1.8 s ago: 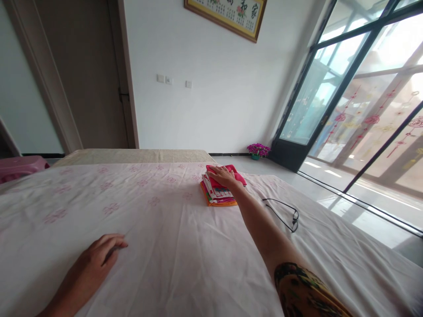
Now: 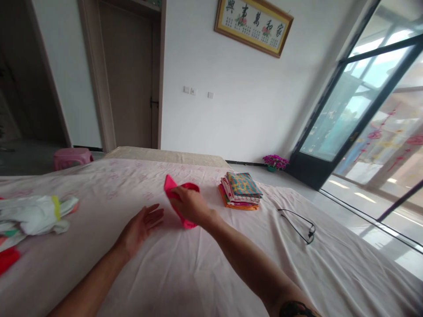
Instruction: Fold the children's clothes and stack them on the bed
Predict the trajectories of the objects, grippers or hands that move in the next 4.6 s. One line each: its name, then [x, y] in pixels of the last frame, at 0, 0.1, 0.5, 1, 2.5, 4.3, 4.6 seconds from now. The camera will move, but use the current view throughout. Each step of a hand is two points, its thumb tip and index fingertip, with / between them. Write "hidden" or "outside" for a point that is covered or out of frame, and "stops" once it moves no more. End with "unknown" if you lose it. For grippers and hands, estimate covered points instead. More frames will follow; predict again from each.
pink cartoon-print child's shirt: [182, 201] [161, 229] [160, 226] [156, 230] [121, 240] [157, 230] [158, 230]
left hand: [149, 209]/[158, 208] [142, 208]/[156, 207] [146, 214]/[158, 212] [118, 218]/[123, 221] unknown
right hand: [174, 198]/[173, 196] [150, 225]/[147, 224] [159, 239]/[158, 217] [201, 204]/[201, 202] [184, 228]/[182, 217] [205, 217]/[204, 211] [208, 197]/[210, 195]

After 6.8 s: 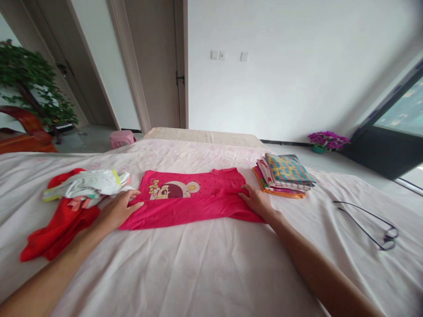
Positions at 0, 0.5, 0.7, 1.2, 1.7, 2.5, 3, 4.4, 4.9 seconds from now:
pink cartoon-print child's shirt: [193, 199] [190, 198] [190, 199] [198, 210] [193, 208] [191, 206] [192, 206] [189, 212] [189, 211]
left hand: [142, 202]/[140, 195] [130, 229]/[139, 223] [124, 230]/[131, 228] [141, 233]/[152, 231] [165, 226]/[174, 219] [130, 214]/[128, 210] [132, 207]/[132, 200] [155, 242]/[161, 234] unknown
right hand: [241, 194]/[241, 190] [256, 218]/[249, 217] [266, 219]/[257, 221] [261, 202]/[257, 199] [248, 191]/[245, 187] [239, 210]/[236, 194] [238, 210]/[236, 195] [275, 231]/[266, 213] [293, 235]/[274, 218]

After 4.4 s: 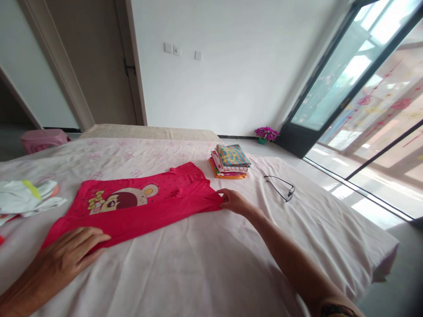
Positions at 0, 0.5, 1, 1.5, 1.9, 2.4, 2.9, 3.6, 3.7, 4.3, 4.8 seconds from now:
pink cartoon-print child's shirt: [142, 207] [144, 207] [146, 206] [148, 206] [145, 205] [139, 208] [142, 207] [137, 212] stops
right hand: [223, 205]/[217, 193] [235, 205]/[222, 196] [226, 197]/[216, 188] [194, 188]/[194, 189] [195, 186]/[195, 184] [174, 214]/[174, 195] [219, 192]/[215, 189] [214, 186]/[215, 187] [213, 188]/[216, 189] [213, 188]/[217, 188] [219, 185]/[219, 186]

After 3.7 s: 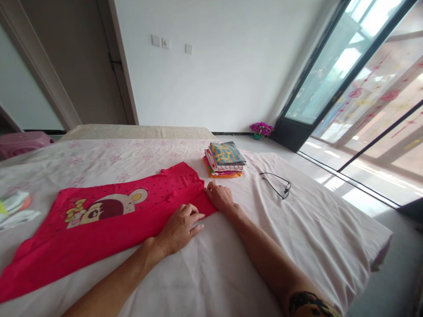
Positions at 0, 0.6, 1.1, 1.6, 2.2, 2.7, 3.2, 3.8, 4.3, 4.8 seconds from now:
pink cartoon-print child's shirt: [121, 222] [118, 220] [119, 221] [117, 222] [134, 211] [133, 218] [132, 218] [130, 221] [127, 223] [129, 225]
left hand: [201, 222]/[205, 216] [193, 185]/[190, 184] [190, 185]/[190, 181] [184, 211]/[184, 194] [78, 224]/[81, 206] [72, 189]/[83, 179] [65, 193]/[67, 192] [25, 238]/[37, 233] [15, 257]/[37, 249] [26, 244]/[50, 239]
right hand: [206, 189]/[210, 190] [207, 190]/[211, 189] [213, 185]/[213, 187] [192, 209]/[193, 192] [196, 205]/[193, 190] [181, 167]/[174, 164] [183, 165]/[179, 165] [199, 188]/[194, 190] [206, 198]/[198, 200] [210, 186]/[203, 189]

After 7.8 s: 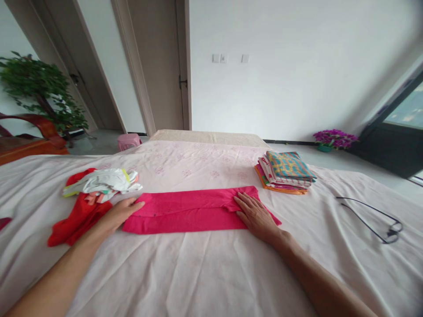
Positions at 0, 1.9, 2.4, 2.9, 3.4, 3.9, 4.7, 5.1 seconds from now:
pink cartoon-print child's shirt: [195, 210] [220, 210] [213, 211] [216, 211] [219, 210] [219, 211] [244, 208] [256, 210]
right hand: [238, 212]/[234, 198] [241, 212]/[234, 201] [205, 199]/[214, 206] [210, 198]/[211, 196] [216, 202]/[216, 192] [218, 213]/[218, 196] [240, 195]/[231, 195] [266, 183]/[250, 191]

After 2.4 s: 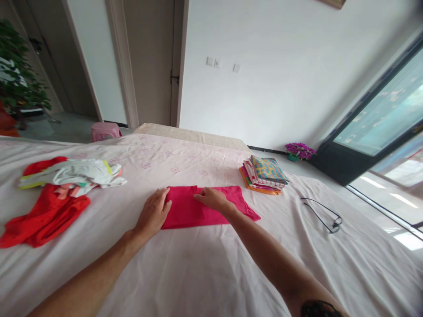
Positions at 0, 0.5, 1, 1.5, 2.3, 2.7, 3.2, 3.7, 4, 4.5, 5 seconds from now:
pink cartoon-print child's shirt: [204, 207] [207, 206] [209, 206] [209, 207] [233, 204] [242, 206] [242, 202] [239, 203] [241, 205] [234, 205] [232, 207]
left hand: [170, 201]/[171, 189] [178, 206]/[179, 190] [187, 216]/[188, 199] [178, 202]/[173, 193] [221, 184]/[217, 179] [252, 188]/[243, 180] [230, 213]/[240, 195] [241, 228]/[243, 209] [236, 202]/[236, 195] [231, 207]/[227, 193] unknown
right hand: [196, 195]/[204, 202] [201, 194]/[202, 193] [207, 198]/[207, 189] [208, 209]/[208, 193] [230, 192]/[221, 192] [252, 182]/[238, 189] [250, 200]/[242, 190] [254, 203]/[243, 192] [256, 198]/[250, 188] [241, 202]/[239, 190] [244, 196]/[244, 188]

